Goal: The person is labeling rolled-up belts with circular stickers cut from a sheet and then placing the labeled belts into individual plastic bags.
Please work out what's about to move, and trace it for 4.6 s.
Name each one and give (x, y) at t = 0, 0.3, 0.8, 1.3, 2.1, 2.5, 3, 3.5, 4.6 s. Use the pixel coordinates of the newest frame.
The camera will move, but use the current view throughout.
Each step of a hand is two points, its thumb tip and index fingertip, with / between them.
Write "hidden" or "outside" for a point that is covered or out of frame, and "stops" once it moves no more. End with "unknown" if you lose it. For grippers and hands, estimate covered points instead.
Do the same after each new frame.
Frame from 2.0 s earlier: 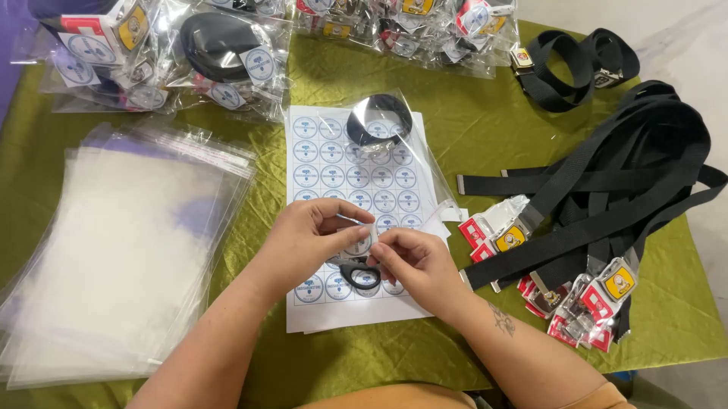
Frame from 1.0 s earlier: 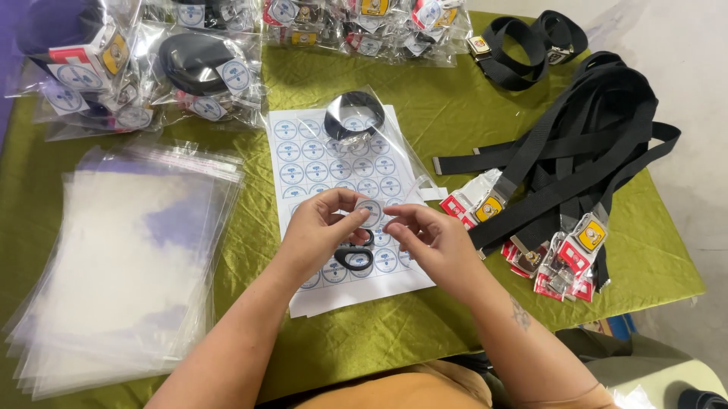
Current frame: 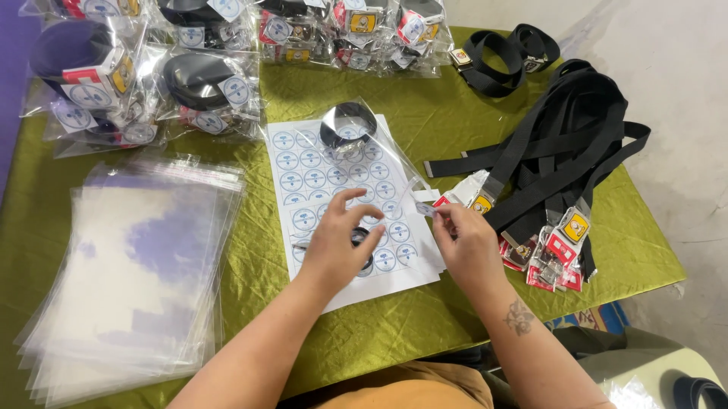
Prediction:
round blue logo sticker: (425, 209) (397, 198) (358, 163) (339, 169) (316, 176) (311, 172) (309, 177) (346, 177) (370, 174)
rolled-up black belt: (348, 127) (348, 127) (348, 127) (348, 127) (348, 127) (348, 127) (348, 127) (334, 150) (336, 160)
clear plastic bag: (372, 159) (372, 159) (366, 161) (353, 167) (344, 166) (345, 166) (346, 164) (372, 150) (366, 131)
left hand: (381, 228)/(379, 219) (388, 252)/(392, 213) (400, 257)/(404, 215) (400, 255)/(408, 218) (310, 202)/(278, 158) (312, 197)/(286, 163) (312, 198)/(287, 162) (337, 207)/(313, 187) (332, 182)/(312, 160)
right hand: (437, 218)/(437, 214) (399, 200)/(399, 194) (370, 165)/(372, 164) (349, 170)/(349, 174) (319, 182)/(320, 172) (313, 174)/(319, 168) (332, 174)/(329, 168) (476, 132)/(467, 132) (396, 143)/(395, 148)

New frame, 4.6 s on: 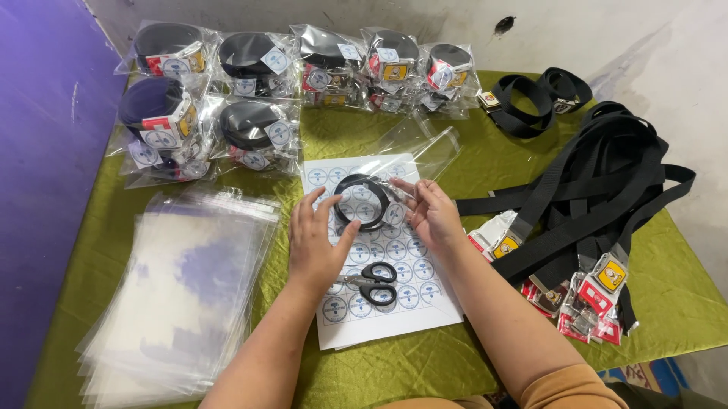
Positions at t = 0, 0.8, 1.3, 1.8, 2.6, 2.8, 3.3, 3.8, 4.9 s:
round blue logo sticker: (395, 214) (388, 222) hidden hidden hidden hidden hidden hidden (247, 137)
rolled-up black belt: (362, 202) (350, 224) (344, 226) (348, 226) (354, 220) (359, 201) (351, 207) (355, 203) (244, 102)
clear plastic bag: (392, 173) (362, 174) (357, 187) (355, 190) (358, 211) (359, 192) (353, 204) (355, 201) (247, 112)
left hand: (358, 222)/(340, 200) (312, 198)/(326, 200) (306, 194)/(315, 193) (303, 193)/(301, 200) (300, 192)/(299, 182) (323, 195)/(333, 192) (334, 204)/(335, 211) (335, 207)/(329, 210) (211, 105)/(213, 107)
right hand: (421, 184)/(420, 188) (399, 194)/(398, 193) (407, 189)/(397, 192) (408, 192)/(414, 168) (382, 222)/(392, 212) (393, 201)/(394, 207) (379, 214)/(374, 210) (376, 215)/(376, 206) (377, 210)/(360, 216)

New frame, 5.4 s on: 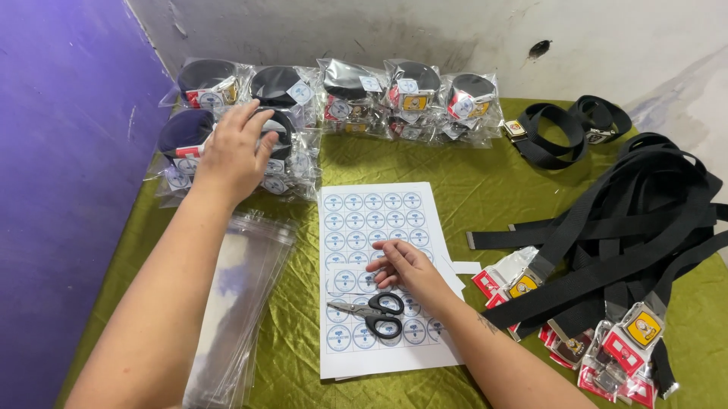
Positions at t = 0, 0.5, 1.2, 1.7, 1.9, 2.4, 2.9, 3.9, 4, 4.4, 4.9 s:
black-handled scissors: (372, 312) (372, 312) (372, 312) (372, 312) (372, 312) (379, 301) (380, 285) (382, 300) stops
long black belt with tagged buckle: hidden hidden hidden hidden hidden hidden (568, 235) (551, 187) (514, 204) (503, 202) (438, 187)
left hand: (271, 132)/(268, 115) (273, 177)/(278, 140) (263, 162)/(273, 135) (280, 166)/(281, 142) (312, 224)/(314, 202) (382, 315)/(373, 289) (376, 290)/(378, 279) (384, 297)/(364, 243) (388, 309)/(366, 246) (349, 273)/(340, 253) (278, 244)/(286, 234)
right hand: (387, 243)/(372, 247) (385, 244)/(370, 248) (385, 243)/(371, 247) (385, 245)/(371, 248) (375, 264)/(374, 251) (380, 272)/(379, 256) (560, 262)/(529, 253) (428, 262)/(432, 240) (391, 300)/(391, 258) (390, 245)/(377, 226) (467, 187)/(468, 184)

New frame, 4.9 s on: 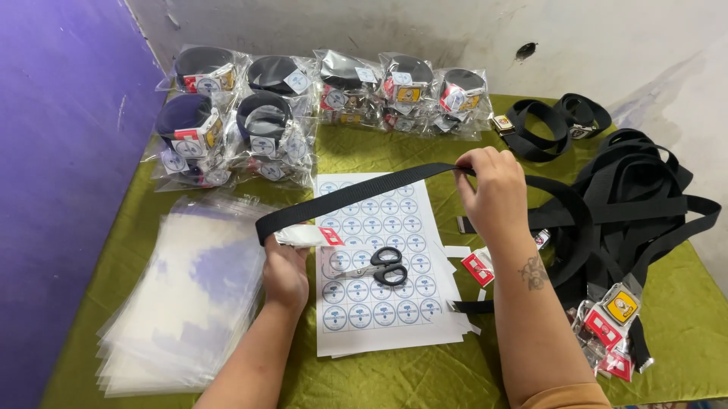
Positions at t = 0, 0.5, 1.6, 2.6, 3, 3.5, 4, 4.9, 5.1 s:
long black belt with tagged buckle: (432, 170) (386, 198) (332, 192) (377, 203) (379, 249) (389, 231) (388, 213) (384, 233) (361, 218)
left hand: (277, 226)/(284, 218) (354, 253)/(309, 209) (210, 233)/(201, 239) (361, 260)/(332, 227) (349, 256)/(353, 239) (317, 246)/(321, 251) (314, 247)/(309, 235) (357, 260)/(361, 238) (340, 244)/(340, 225)
right hand: (460, 171)/(461, 168) (406, 203)/(410, 204) (445, 189)/(434, 172) (482, 189)/(459, 219) (468, 200)/(423, 219) (513, 170)/(480, 148) (510, 152)/(475, 146) (437, 202)/(418, 196) (432, 208)/(436, 205)

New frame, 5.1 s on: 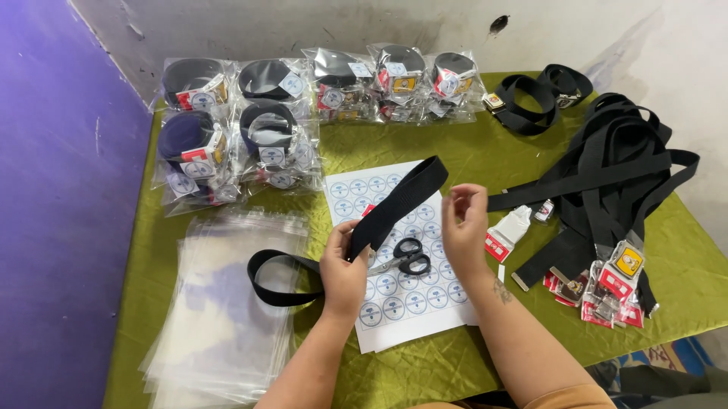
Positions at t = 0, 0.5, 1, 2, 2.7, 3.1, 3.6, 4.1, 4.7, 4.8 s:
long black belt with tagged buckle: (384, 216) (407, 236) (394, 186) (444, 172) (484, 172) (453, 157) (479, 158) (463, 160) (471, 177) (475, 178)
left hand: (367, 243)/(364, 225) (407, 249)/(390, 231) (397, 203)/(365, 201) (430, 194)/(449, 177) (448, 216)/(444, 206) (450, 180)/(446, 174) (455, 200)/(452, 200) (448, 190)/(442, 171) (465, 202)/(464, 198) (466, 204)/(463, 213)
right hand: (449, 196)/(451, 193) (429, 224)/(415, 206) (434, 208)/(420, 211) (454, 193)/(457, 207) (488, 161)/(487, 164) (470, 169)/(454, 170) (489, 158)/(476, 158) (503, 148)/(499, 146) (484, 146)/(478, 133) (484, 140)/(475, 130)

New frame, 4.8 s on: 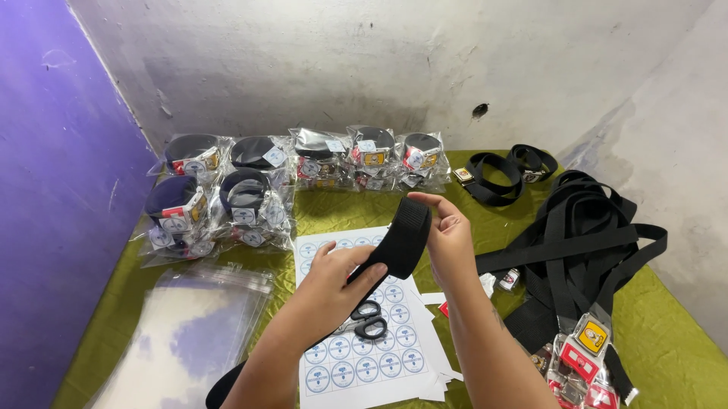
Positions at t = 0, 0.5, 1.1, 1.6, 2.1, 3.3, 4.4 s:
long black belt with tagged buckle: (400, 241) (388, 227) (345, 225) (367, 223) (380, 224) (366, 244) (346, 232)
left hand: (383, 265)/(387, 274) (383, 243)/(380, 248) (335, 226)/(353, 227) (352, 238)/(367, 220) (367, 251)/(372, 238) (368, 248)/(370, 247) (344, 222)/(350, 219)
right hand: (409, 207)/(407, 198) (420, 217)/(425, 187) (376, 252)/(351, 232) (373, 249)/(372, 244) (390, 233)/(381, 232) (375, 244)/(374, 216) (370, 255)/(354, 236)

